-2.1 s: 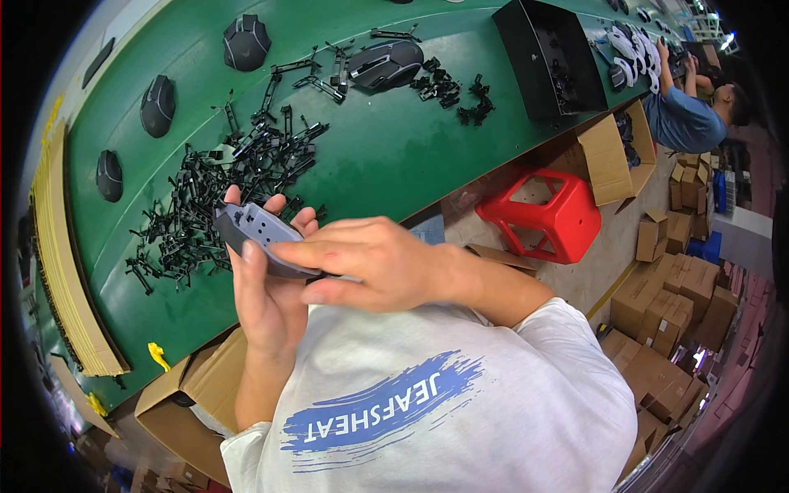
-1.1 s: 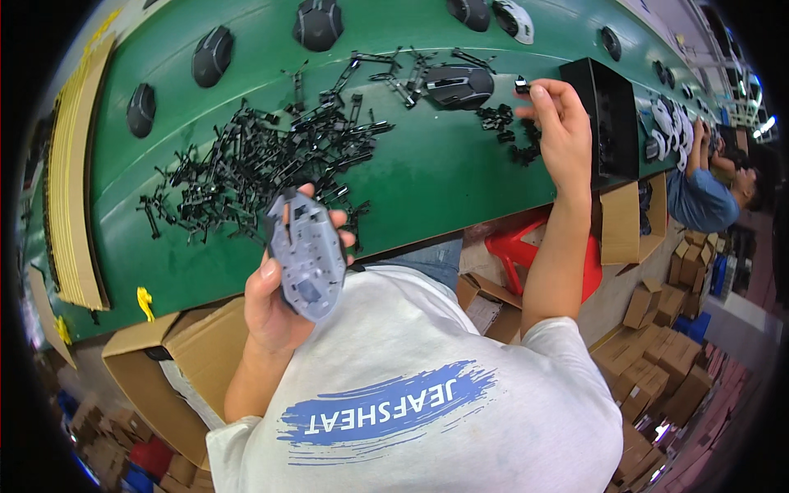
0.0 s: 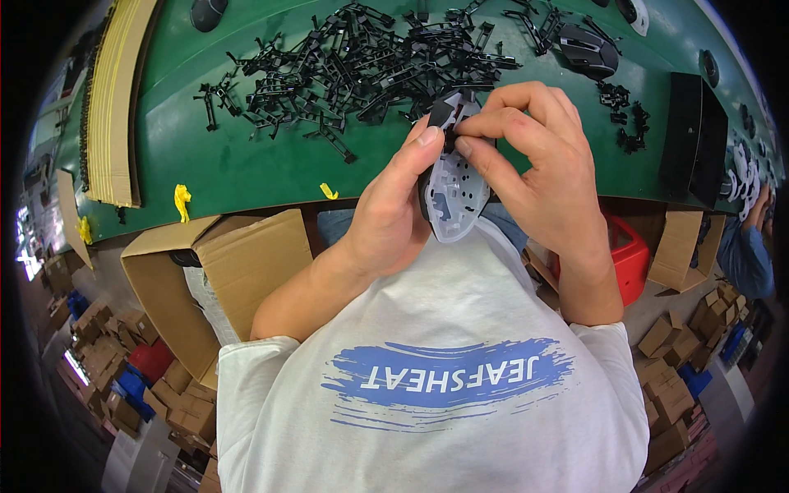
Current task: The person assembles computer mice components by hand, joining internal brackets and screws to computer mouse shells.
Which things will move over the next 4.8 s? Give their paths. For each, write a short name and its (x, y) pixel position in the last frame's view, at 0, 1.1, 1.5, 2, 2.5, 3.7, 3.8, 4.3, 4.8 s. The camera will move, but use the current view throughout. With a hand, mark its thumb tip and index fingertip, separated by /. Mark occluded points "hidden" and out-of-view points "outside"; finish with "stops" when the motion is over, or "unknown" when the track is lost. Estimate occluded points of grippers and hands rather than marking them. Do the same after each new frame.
black mouse shell with grey underside: (454, 173) (473, 213) (483, 208) (472, 170) (456, 185) (385, 173) (351, 188) (182, 264) hidden
left hand: (415, 126)/(470, 115) (470, 220)/(492, 154) (485, 261)/(492, 123) (471, 229)/(433, 113) (430, 173)/(439, 154) (420, 219)/(343, 133) (389, 224)/(300, 155) (189, 264)/(174, 261) (213, 246)/(193, 242)
right hand: (473, 151)/(475, 136) (465, 211)/(457, 128) (518, 204)/(521, 96) (512, 151)/(501, 102) (459, 225)/(465, 116) (411, 130)/(393, 108) (372, 139)/(354, 121) (419, 180)/(398, 152) (467, 203)/(466, 189)

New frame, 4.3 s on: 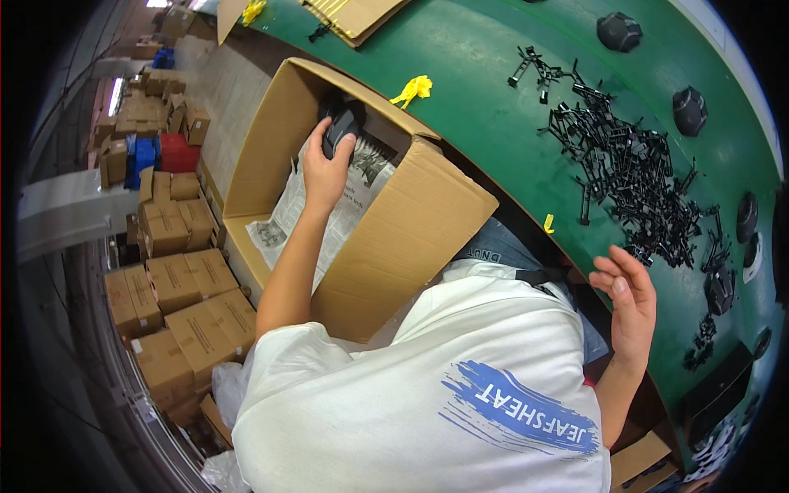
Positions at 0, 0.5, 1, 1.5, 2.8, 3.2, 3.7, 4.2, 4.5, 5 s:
left hand: (353, 136)/(334, 118) (364, 142)/(349, 121) (327, 107)/(308, 89) (524, 246)/(556, 259) (497, 331)/(507, 320) (501, 332)/(495, 325) (457, 311)/(446, 301) (460, 292)/(448, 285) (515, 240)/(506, 231) (456, 271)/(460, 259)
right hand: (613, 277)/(610, 246) (578, 307)/(581, 296) (542, 295)/(538, 283) (547, 324)/(550, 314) (540, 336)/(527, 336) (541, 338)/(526, 346) (524, 368)/(515, 375) (541, 362)/(533, 367) (558, 379)/(570, 366) (544, 392)/(554, 382)

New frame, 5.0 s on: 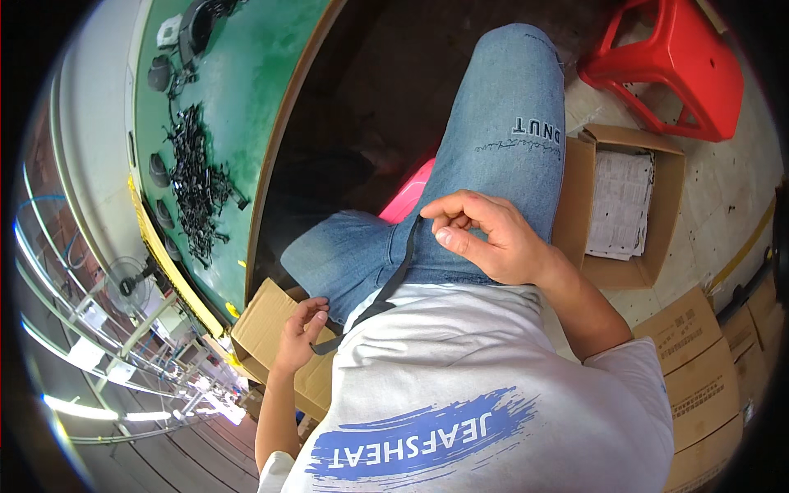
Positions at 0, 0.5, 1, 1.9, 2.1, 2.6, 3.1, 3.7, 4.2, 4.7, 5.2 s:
black plastic bracket: hidden hidden hidden hidden (429, 51) (467, 67) (506, 89) hidden hidden hidden (222, 80)
left hand: (322, 313)/(323, 302) (326, 294)/(327, 285) (336, 291)/(336, 283) (427, 93)/(427, 96) (435, 91)/(434, 96) (420, 68)/(404, 73) (482, 90)/(478, 95) (316, 248)/(318, 219) (294, 246)/(291, 232) (250, 215)/(238, 205) (253, 215)/(242, 209)
right hand: (444, 234)/(430, 212) (434, 223)/(422, 204) (432, 215)/(421, 199) (562, 66)/(562, 59) (584, 131)/(586, 123) (604, 256)/(603, 258) (589, 137)/(593, 122) (318, 161)/(304, 147) (195, 113)/(190, 88) (363, 124)/(356, 106) (527, 128)/(527, 112)

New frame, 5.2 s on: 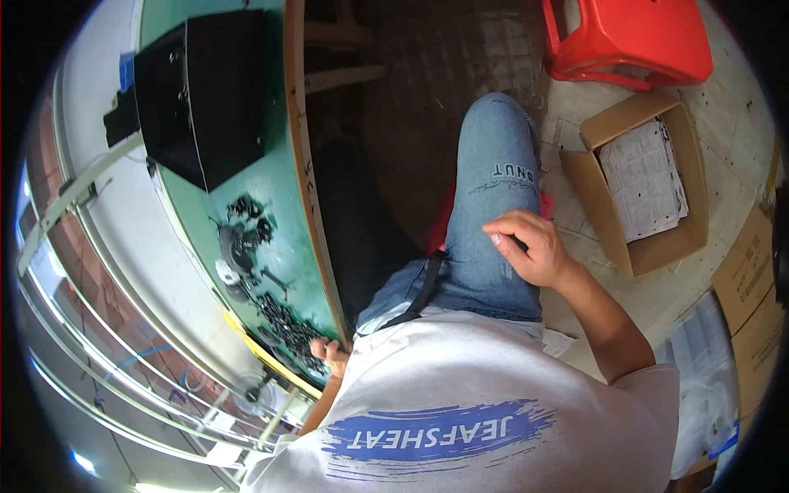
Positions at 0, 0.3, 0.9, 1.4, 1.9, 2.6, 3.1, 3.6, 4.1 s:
black plastic bracket: hidden hidden hidden hidden hidden hidden hidden (382, 122) (401, 250)
left hand: (343, 336)/(333, 339) (339, 325)/(331, 325) (333, 325)/(324, 326) (338, 341)/(328, 341) (334, 323)/(324, 322) (296, 255)/(286, 250) (290, 276)/(278, 273) (291, 326)/(277, 326) (344, 327)/(326, 330)
right hand: (493, 240)/(487, 230) (483, 235)/(477, 226) (477, 214)/(471, 204) (459, 221)/(452, 210) (413, 152)/(418, 150) (377, 95)/(381, 92) (390, 85)/(390, 89) (386, 126)/(380, 120) (435, 291)/(424, 221)

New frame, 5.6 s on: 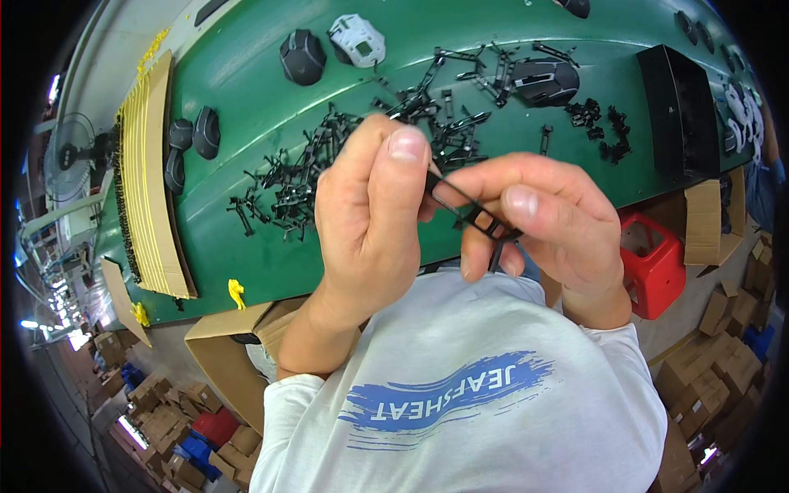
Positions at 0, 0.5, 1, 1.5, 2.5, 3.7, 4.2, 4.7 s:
black plastic bracket: (466, 210) (536, 187) (521, 159) (531, 150) (359, 71) hidden hidden hidden
black mouse shell: (206, 132) (206, 132) (206, 132) (189, 157) (219, 222) stops
black mouse shell: (174, 170) (174, 170) (174, 170) (174, 170) (163, 194) (191, 169) (176, 205) (190, 253)
white mouse shell: (357, 41) (357, 41) (357, 41) (357, 41) (357, 41) (714, 53) hidden hidden
left hand: (401, 131)/(424, 177) (489, 117)/(493, 160) (221, 140)/(228, 147) (201, 163)/(175, 166) (179, 200)/(158, 199) (195, 166)/(179, 175) (190, 182)/(179, 182) (172, 164)/(168, 169)
right hand: (512, 191)/(441, 192) (579, 168)/(505, 173) (534, 167)/(518, 153) (540, 154)/(528, 142) (362, 78)/(365, 65) (701, 40)/(724, 59) (704, 114)/(704, 116) (729, 97)/(735, 97)

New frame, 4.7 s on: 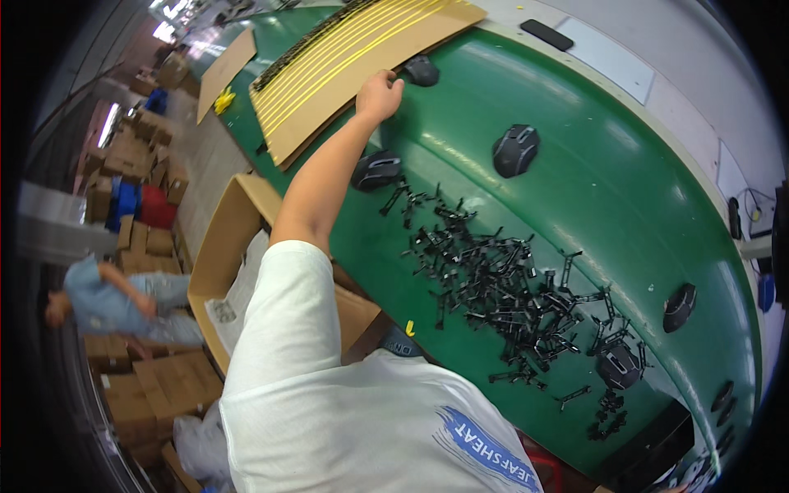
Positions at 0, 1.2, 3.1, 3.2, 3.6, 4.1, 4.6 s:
black mouse shell: (420, 70) (478, 315) (518, 321) (516, 323) (495, 321) (450, 287) (424, 271)
left hand: (406, 85)/(397, 80) (451, 334)/(464, 318) (481, 371)/(509, 324) (481, 372)/(509, 326) (479, 364)/(501, 328) (474, 364)/(506, 307) (480, 323)/(515, 342)

